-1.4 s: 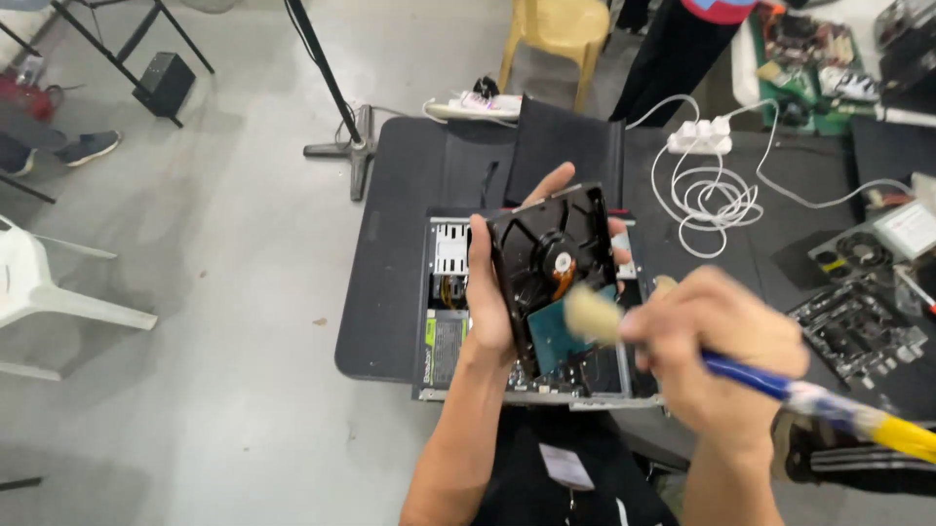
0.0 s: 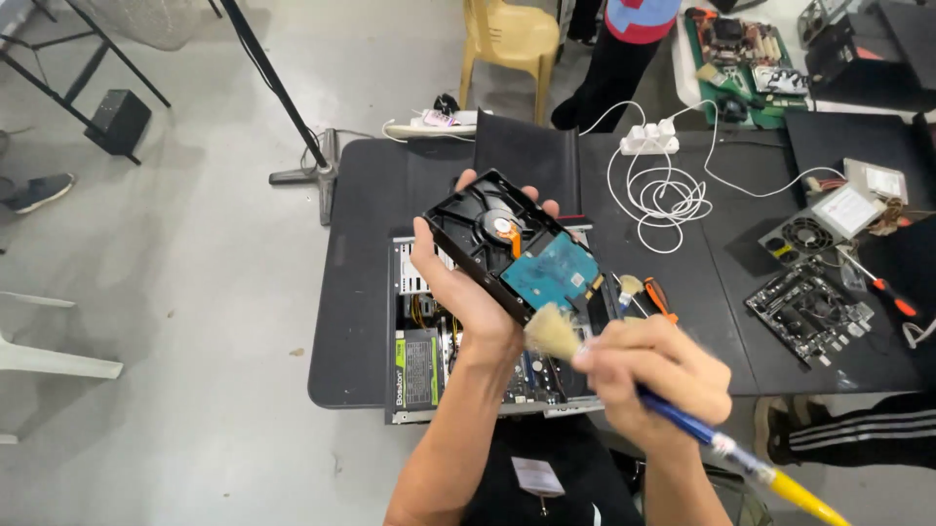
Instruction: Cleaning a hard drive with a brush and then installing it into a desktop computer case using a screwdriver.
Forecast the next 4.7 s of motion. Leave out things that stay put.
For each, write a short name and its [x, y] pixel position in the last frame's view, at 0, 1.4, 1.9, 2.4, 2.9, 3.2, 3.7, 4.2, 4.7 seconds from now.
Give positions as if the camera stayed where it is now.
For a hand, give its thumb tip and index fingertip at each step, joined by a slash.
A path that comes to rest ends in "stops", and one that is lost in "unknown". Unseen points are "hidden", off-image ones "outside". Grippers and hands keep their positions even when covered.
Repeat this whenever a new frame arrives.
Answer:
black hard drive with teal circuit board: [512, 251] [602, 172] [575, 187] [581, 267] [556, 287] [548, 299] [540, 297] [512, 285] [550, 308]
paintbrush with blue and yellow handle: [687, 424] [721, 183] [682, 201] [723, 252] [778, 309] [709, 288] [702, 280] [648, 291] [637, 338]
left hand: [418, 220]/[469, 176] [563, 109]/[608, 106] [530, 143]/[578, 122] [558, 186]/[613, 172] [513, 237]/[571, 184] [505, 261]/[557, 203] [503, 263]/[554, 201] [455, 239]/[514, 187] [506, 266]/[565, 273]
right hand: [629, 350]/[604, 349] [675, 147]/[663, 172] [631, 158]/[616, 203] [666, 168]/[627, 213] [696, 220]/[659, 260] [670, 202]/[635, 244] [646, 202]/[611, 242] [594, 232]/[583, 277] [588, 313]/[595, 316]

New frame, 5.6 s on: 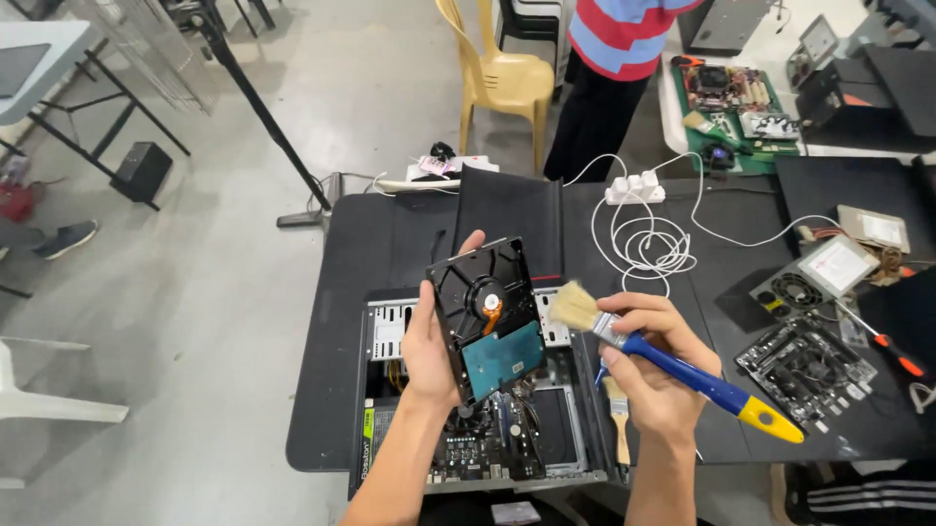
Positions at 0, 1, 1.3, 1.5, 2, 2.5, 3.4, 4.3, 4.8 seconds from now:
black hard drive with teal circuit board: [488, 319] [469, 352] [478, 347] [476, 348] [500, 366] [513, 369] [511, 349] [505, 361] [506, 367]
paintbrush with blue and yellow handle: [673, 365] [634, 359] [630, 374] [634, 383] [643, 399] [658, 412] [633, 411] [662, 424] [641, 448]
left hand: [429, 279]/[479, 235] [415, 336]/[468, 263] [426, 335]/[469, 258] [427, 337]/[473, 263] [463, 360]/[513, 283] [483, 373]/[533, 283] [470, 357]/[521, 277] [473, 352]/[526, 281] [462, 346]/[524, 279]
right hand: [602, 342]/[611, 333] [548, 361]/[551, 346] [540, 363]/[551, 352] [544, 363]/[554, 357] [576, 346]/[577, 353] [583, 340]/[591, 349] [564, 389]/[568, 371] [546, 396]/[552, 401] [557, 425]/[567, 437]

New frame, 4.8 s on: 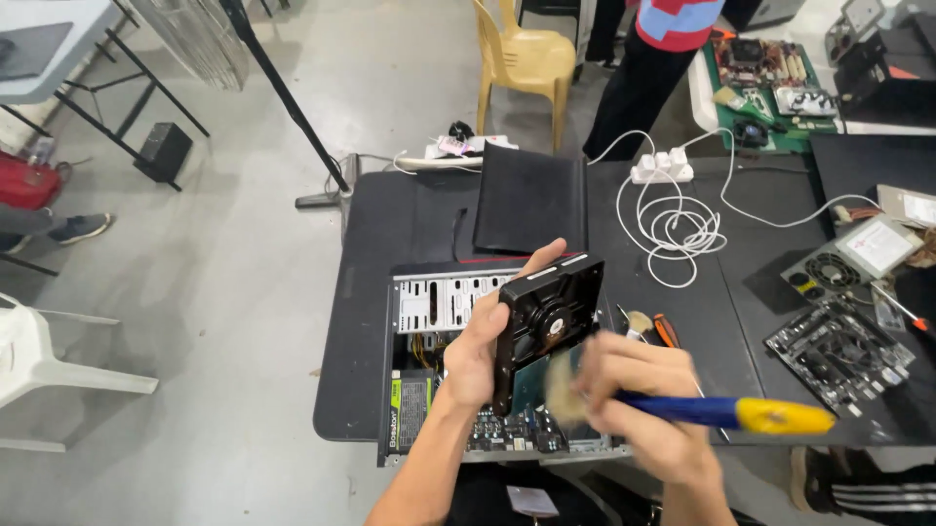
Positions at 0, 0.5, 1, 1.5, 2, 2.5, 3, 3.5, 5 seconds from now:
black hard drive with teal circuit board: [547, 329] [553, 307] [460, 360] [481, 394] [532, 365] [544, 353] [585, 373] [595, 367] [602, 355]
paintbrush with blue and yellow handle: [687, 409] [633, 441] [687, 362] [634, 343] [637, 323] stops
left hand: [505, 305]/[564, 243] [492, 301]/[555, 255] [418, 318]/[458, 287] [469, 354]/[486, 360] [513, 327]/[522, 338] [522, 320]/[551, 336] [565, 351]/[563, 372] [612, 367]/[595, 375] [607, 331]/[584, 334]
right hand: [599, 387]/[608, 399] [552, 378]/[551, 380] [626, 359]/[630, 360] [626, 369]/[639, 366] [544, 428]/[560, 372] [546, 416]/[559, 369] [583, 402]/[589, 407] [590, 393]/[606, 394] [593, 374]/[615, 328]

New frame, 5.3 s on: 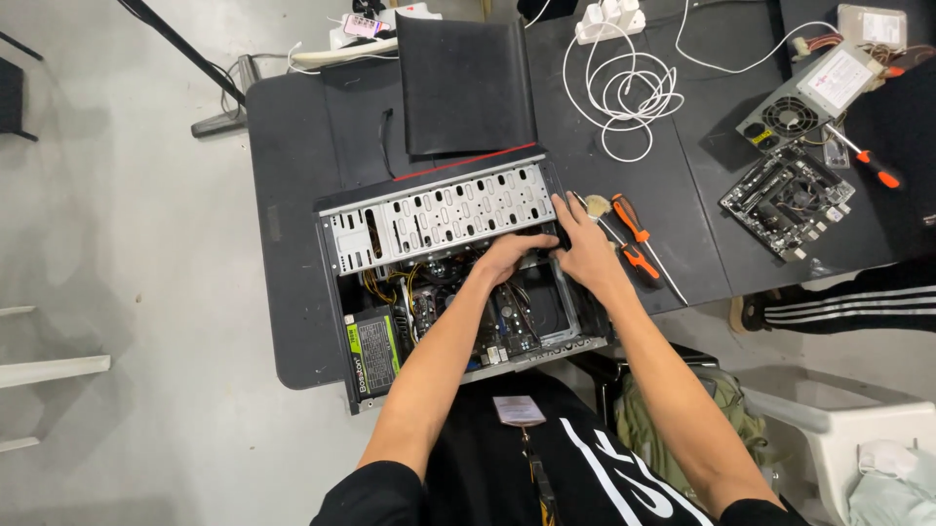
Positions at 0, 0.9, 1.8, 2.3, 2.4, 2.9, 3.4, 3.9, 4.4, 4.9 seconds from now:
black hard drive with teal circuit board: [556, 241] [547, 239] [551, 238] [551, 242] [550, 243] [549, 266] [537, 286] [553, 276] [544, 275] [538, 274]
left hand: [565, 243]/[547, 232] [550, 236]/[544, 218] [560, 232]/[545, 233] [551, 264]/[530, 232] [555, 266]/[532, 235] [556, 298]/[538, 276] [509, 295]/[530, 262] [561, 268]/[522, 256] [545, 286]/[500, 245] [521, 281]/[529, 285]
right hand: [559, 253]/[553, 195] [559, 239]/[554, 197] [565, 237]/[553, 196] [565, 244]/[552, 196] [564, 250]/[551, 198] [571, 245]/[562, 197] [558, 306]/[554, 284] [550, 300]/[560, 290] [561, 294]/[571, 274] [574, 263]/[570, 238]

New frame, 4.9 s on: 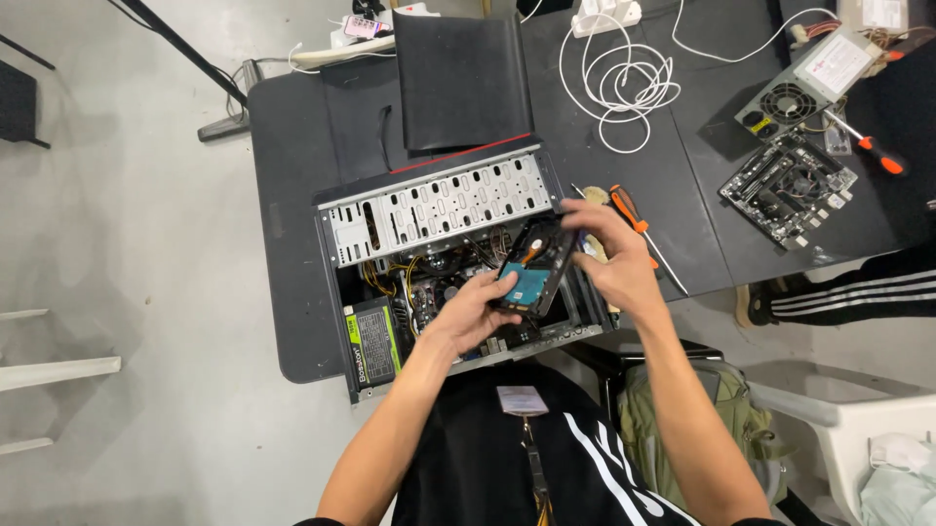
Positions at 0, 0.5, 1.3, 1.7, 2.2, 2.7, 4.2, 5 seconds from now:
black hard drive with teal circuit board: [535, 266] [529, 253] [546, 259] [542, 252] [543, 253] [546, 245] [545, 218] hidden
left hand: [518, 273]/[528, 278] [538, 273]/[509, 259] [563, 256]/[531, 249] [549, 236]/[527, 234] [550, 239]/[527, 232] [546, 233]/[525, 229] [559, 214]/[531, 209] [547, 216]/[534, 211]
right hand: [571, 254]/[565, 228] [543, 282]/[568, 247] [539, 286]/[557, 262] [533, 271]/[562, 250] [540, 287]/[563, 260] [550, 279]/[569, 221] [556, 230]/[572, 211] [553, 222]/[555, 167]

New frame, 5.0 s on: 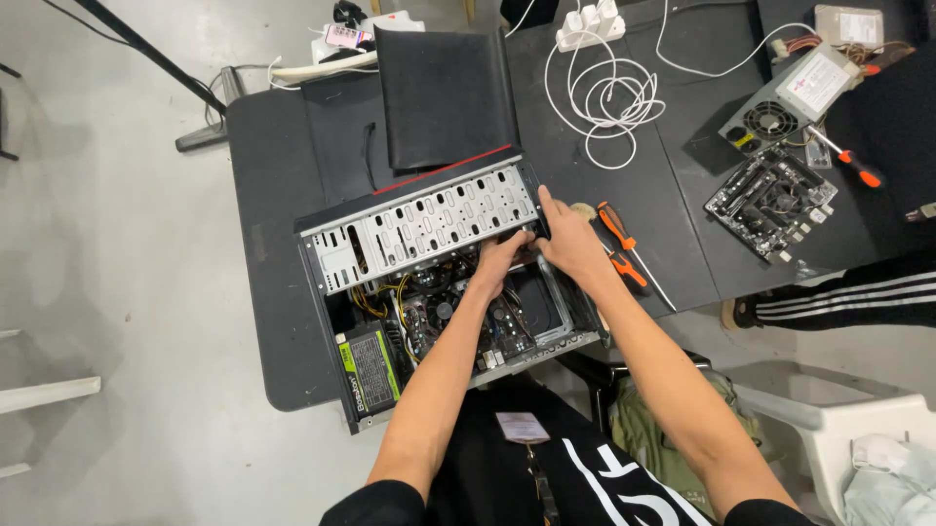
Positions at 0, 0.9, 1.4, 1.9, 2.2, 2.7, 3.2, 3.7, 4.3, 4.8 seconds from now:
orange and black screwdriver: [617, 262] [617, 262] [617, 262] [617, 262] [617, 262] [617, 262] [617, 262] [613, 260] [726, 224] [722, 372]
small screw: hidden hidden hidden hidden hidden hidden hidden hidden [497, 277] [530, 335]
left hand: [534, 237]/[521, 230] [544, 226]/[520, 231] [540, 226]/[522, 230] [493, 291]/[499, 283] [312, 205]/[320, 196] [346, 209]/[346, 198] [323, 187]/[322, 180] [373, 262]/[376, 248] [491, 288]/[496, 273] [522, 336]/[541, 322]
right hand: [541, 242]/[541, 187] [543, 234]/[542, 188] [540, 236]/[542, 189] [552, 259]/[544, 205] [559, 281]/[557, 227] [552, 272]/[546, 219] [639, 266]/[642, 252] [629, 283]/[635, 268] [770, 235]/[778, 233] [881, 405]/[841, 340]

